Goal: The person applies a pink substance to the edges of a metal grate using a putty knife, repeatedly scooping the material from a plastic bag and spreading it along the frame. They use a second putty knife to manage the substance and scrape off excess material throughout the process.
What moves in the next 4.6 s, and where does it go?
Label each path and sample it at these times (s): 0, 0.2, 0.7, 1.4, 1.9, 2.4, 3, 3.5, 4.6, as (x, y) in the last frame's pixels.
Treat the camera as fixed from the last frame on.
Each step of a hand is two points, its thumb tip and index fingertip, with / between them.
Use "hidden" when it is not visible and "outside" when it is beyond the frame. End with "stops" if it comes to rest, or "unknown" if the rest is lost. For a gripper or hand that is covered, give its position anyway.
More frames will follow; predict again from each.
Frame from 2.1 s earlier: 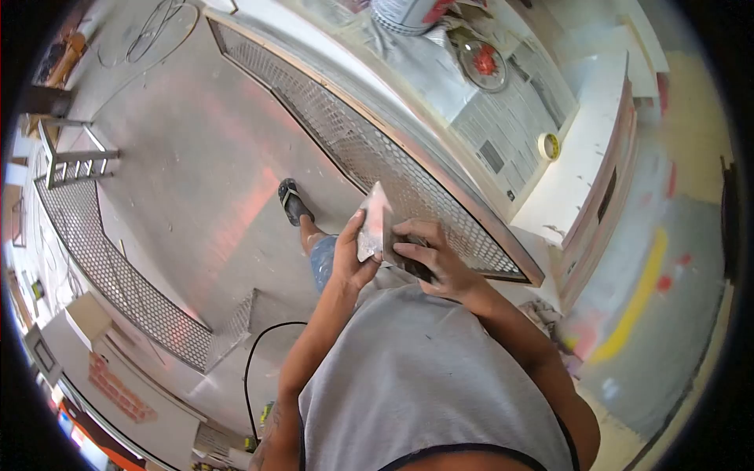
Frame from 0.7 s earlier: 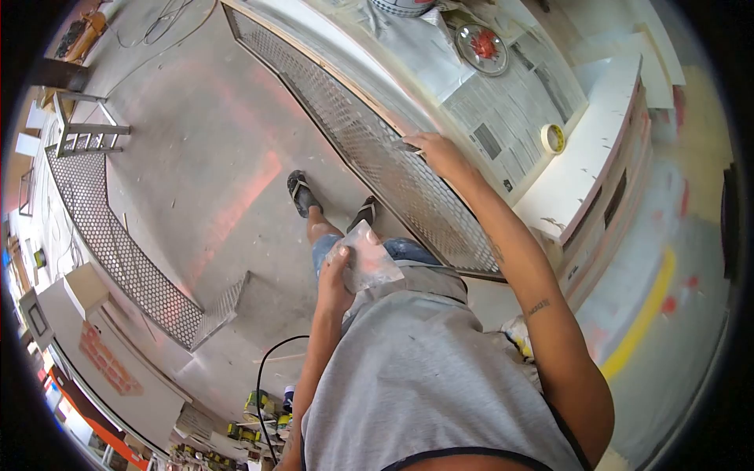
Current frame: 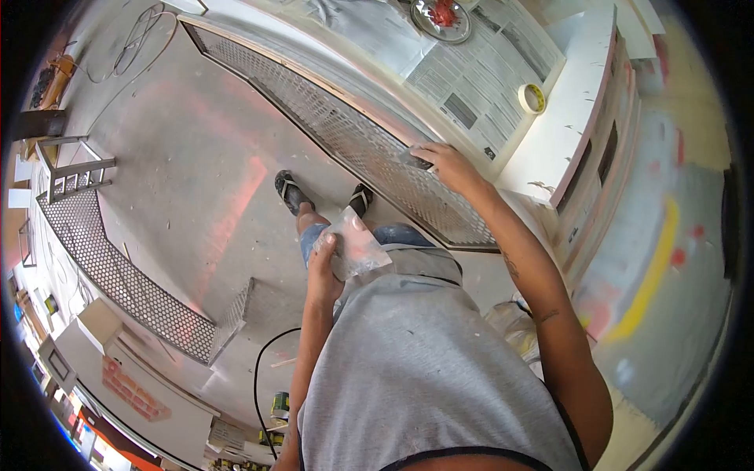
putty knife smeared with pink filler: (356, 246) (358, 244) (370, 235) (420, 205) (406, 191) (345, 216) (330, 238) stops
dark steel putty knife with white grip: (416, 159) (426, 168) (450, 188) (470, 236) (482, 190) (456, 162) (364, 126) (364, 119) (381, 132)
left hand: (329, 235)/(343, 226) (331, 235)/(344, 225) (345, 221)/(358, 215) (396, 182)/(418, 184) (400, 218)/(401, 165) (341, 240)/(359, 208) (330, 255)/(338, 225) (330, 254)/(336, 222) (327, 250)/(331, 220)
right hand: (439, 163)/(414, 151) (448, 175)/(424, 160) (471, 197)/(451, 181) (457, 240)/(466, 209) (496, 208)/(491, 184) (459, 173)/(453, 154) (386, 123)/(367, 116) (385, 119)/(370, 109) (401, 131)/(386, 122)

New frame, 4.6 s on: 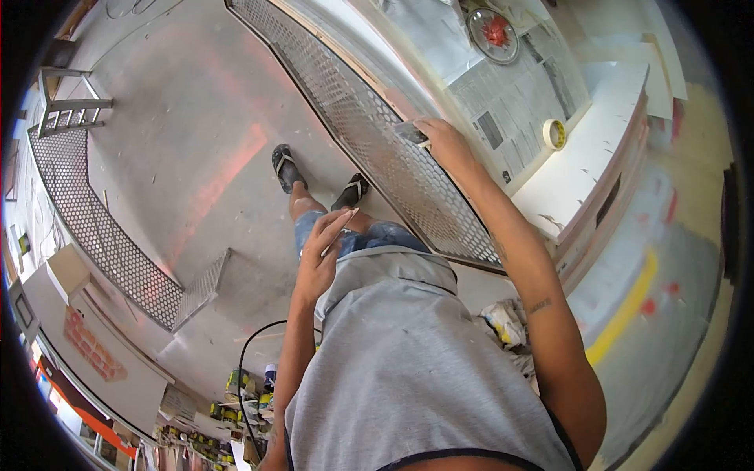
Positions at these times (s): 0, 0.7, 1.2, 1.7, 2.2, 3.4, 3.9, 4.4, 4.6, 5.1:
putty knife smeared with pink filler: (341, 228) (363, 222) (380, 213) (439, 219) (506, 315) (366, 259) (353, 267) (354, 266) (356, 267) (362, 261)
dark steel putty knife with white grip: (411, 132) (454, 188) (475, 219) (517, 276) (512, 349) (446, 169) (439, 164) (445, 171) (438, 161) (462, 190)
left hand: (338, 244)/(351, 214) (360, 238)/(378, 209) (374, 230)/(393, 202) (442, 200)/(445, 206) (526, 289)/(519, 301) (363, 270)/(384, 246) (355, 276)/(363, 252) (356, 277)/(363, 250) (358, 277)/(365, 251) (364, 274)/(371, 246)
right hand: (431, 136)/(418, 123) (476, 196)/(460, 176) (495, 229)/(482, 210) (522, 294)/(526, 267) (500, 339)/(533, 335) (466, 176)/(449, 163) (462, 171)/(445, 156) (466, 173)/(449, 158) (456, 166)/(443, 151) (480, 197)/(465, 182)

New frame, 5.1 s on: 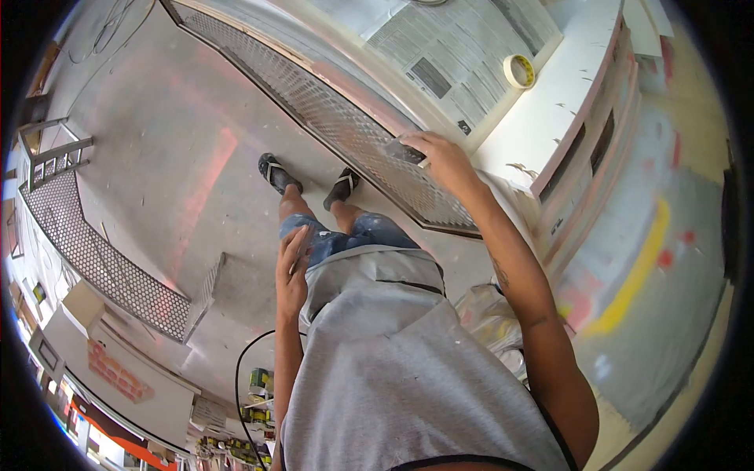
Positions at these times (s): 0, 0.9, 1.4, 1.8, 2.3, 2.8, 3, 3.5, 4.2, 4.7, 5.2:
putty knife smeared with pink filler: (300, 247) (333, 223) (348, 238) (307, 260) (307, 253) (324, 248) (330, 245) (349, 235) (423, 281) (354, 240) (305, 238)
dark steel putty knife with white grip: (405, 151) (459, 203) (403, 190) (306, 80) (355, 115) (415, 161) (429, 177) (455, 204) (452, 229) (473, 198) (444, 159)
left hand: (307, 260)/(306, 229) (328, 230)/(335, 203) (309, 217)/(341, 201) (272, 256)/(297, 235) (276, 248)/(298, 229) (295, 240)/(316, 224) (302, 237)/(322, 222) (325, 223)/(326, 209) (421, 254)/(426, 246) (340, 212)/(355, 211) (275, 219)/(297, 218)
right hand: (430, 155)/(407, 141) (484, 217)/(464, 192) (409, 194)/(388, 167) (324, 76)/(301, 70) (375, 110)/(353, 103) (442, 167)/(415, 151) (457, 185)/(430, 166) (479, 209)/(455, 187) (438, 248)/(448, 227) (476, 211)/(479, 200) (450, 171)/(455, 170)

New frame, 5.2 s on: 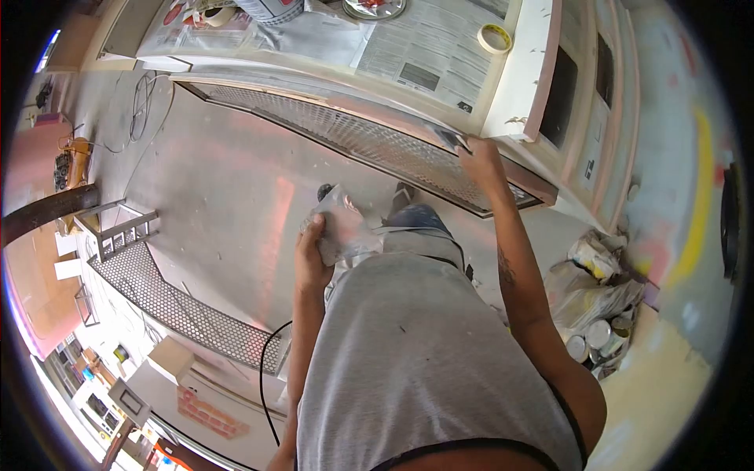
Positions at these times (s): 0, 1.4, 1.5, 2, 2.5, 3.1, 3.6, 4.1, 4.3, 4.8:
putty knife smeared with pink filler: (344, 226) (301, 246) (296, 247) (269, 233) (249, 176) (243, 190) (311, 208) (414, 230) (384, 238) (371, 272)
dark steel putty knife with white grip: (451, 139) (353, 103) (346, 101) (318, 96) (272, 179) (351, 184) (396, 183) (484, 187) (486, 166) (419, 154)
left hand: (317, 216)/(335, 213) (273, 244)/(287, 240) (269, 245)/(283, 240) (242, 229)/(257, 223) (230, 164)/(253, 158) (219, 187)/(244, 175) (318, 233)/(316, 187) (406, 256)/(429, 230) (391, 258)/(396, 236) (377, 285)/(373, 261)
right hand: (459, 147)/(465, 145) (359, 110)/(366, 108) (352, 108)/(358, 105) (323, 104)/(330, 101) (284, 191)/(263, 169) (338, 207)/(338, 191) (409, 193)/(396, 187) (499, 196)/(473, 186) (491, 186)/(473, 173) (441, 154)/(419, 141)

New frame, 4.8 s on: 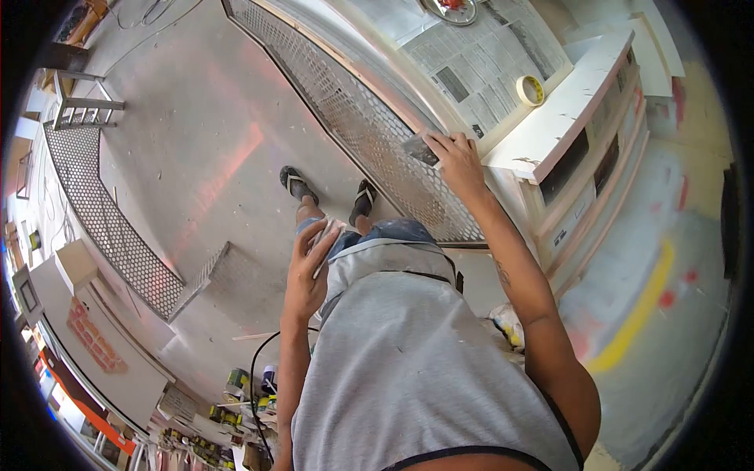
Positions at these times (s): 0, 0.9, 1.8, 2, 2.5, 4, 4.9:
putty knife smeared with pink filler: (329, 241) (331, 240) (354, 234) (349, 238) (329, 247) (415, 248) (358, 226)
dark steel putty knife with white grip: (422, 150) (418, 143) (449, 181) (455, 184) (414, 135) (425, 161) (438, 163)
left hand: (328, 258)/(338, 230) (330, 257)/(341, 227) (354, 245)/(367, 219) (352, 248)/(364, 221) (334, 256)/(339, 228) (384, 225)/(405, 214) (326, 212)/(348, 200)
right hand: (442, 160)/(429, 137) (439, 145)/(424, 131) (471, 187)/(459, 168) (473, 189)/(467, 172) (432, 137)/(422, 123) (437, 173)/(427, 151) (459, 170)/(448, 153)

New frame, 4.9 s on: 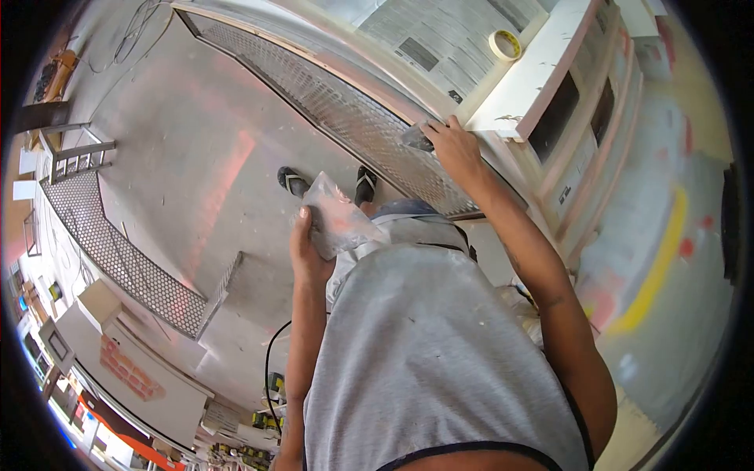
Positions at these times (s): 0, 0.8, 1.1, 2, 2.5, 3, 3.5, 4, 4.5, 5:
putty knife smeared with pink filler: (338, 218) (389, 202) (371, 208) (332, 225) (336, 223) (329, 222) (297, 184) (238, 109) (135, 71) (119, 16)
dark steel putty knife with white grip: (417, 138) (421, 196) (460, 155) (438, 126) (435, 125) (402, 100) (363, 83) (376, 59) (178, 47) (136, 14)
left hand: (301, 210)/(325, 193) (358, 180)/(383, 174) (340, 186)/(364, 185) (298, 214)/(323, 201) (302, 213)/(322, 198) (293, 213)/(316, 202) (266, 179)/(283, 171) (200, 114)/(233, 95) (133, 95)/(141, 59) (117, 2)/(132, 2)
right hand: (441, 141)/(426, 125) (420, 204)/(405, 169) (461, 168)/(464, 154) (441, 138)/(453, 142) (436, 133)/(449, 139) (403, 107)/(415, 113) (359, 93)/(357, 79) (385, 64)/(386, 58) (180, 35)/(192, 31) (135, 28)/(132, 4)

